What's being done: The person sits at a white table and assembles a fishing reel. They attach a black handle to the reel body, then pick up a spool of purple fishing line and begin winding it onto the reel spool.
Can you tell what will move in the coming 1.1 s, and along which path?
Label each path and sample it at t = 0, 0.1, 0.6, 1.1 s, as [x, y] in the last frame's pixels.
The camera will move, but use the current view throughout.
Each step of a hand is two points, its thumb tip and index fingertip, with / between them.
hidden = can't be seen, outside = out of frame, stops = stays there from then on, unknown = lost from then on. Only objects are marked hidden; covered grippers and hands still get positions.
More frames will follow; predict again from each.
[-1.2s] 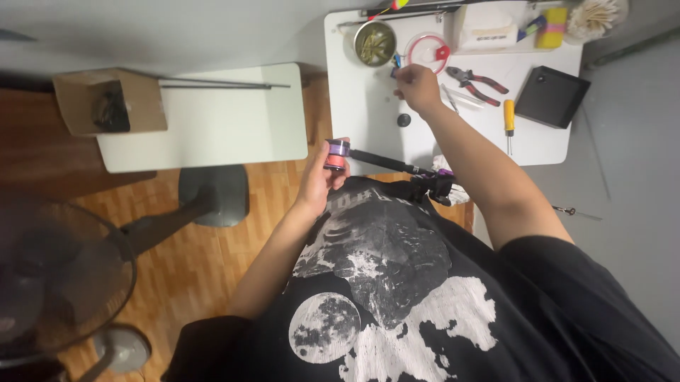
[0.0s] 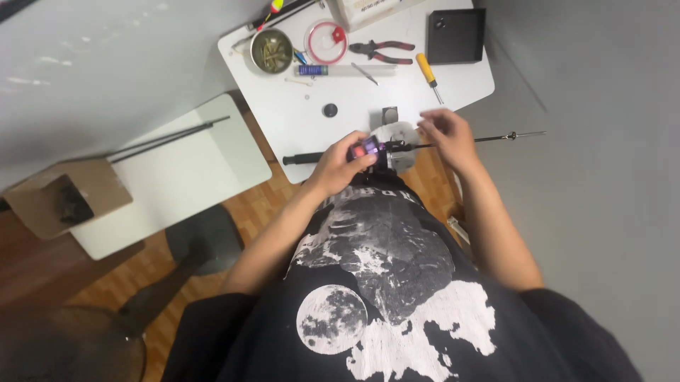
purple reel spool with pink-orange line: [365, 150] [351, 153] [324, 170] [299, 127]
left hand: [374, 160]/[370, 147] [364, 161]/[361, 152] [338, 169]/[326, 159] [309, 130]/[291, 119]
right hand: [423, 123]/[422, 117] [402, 107]/[402, 99] [323, 97]/[320, 89] [331, 94]/[332, 91]

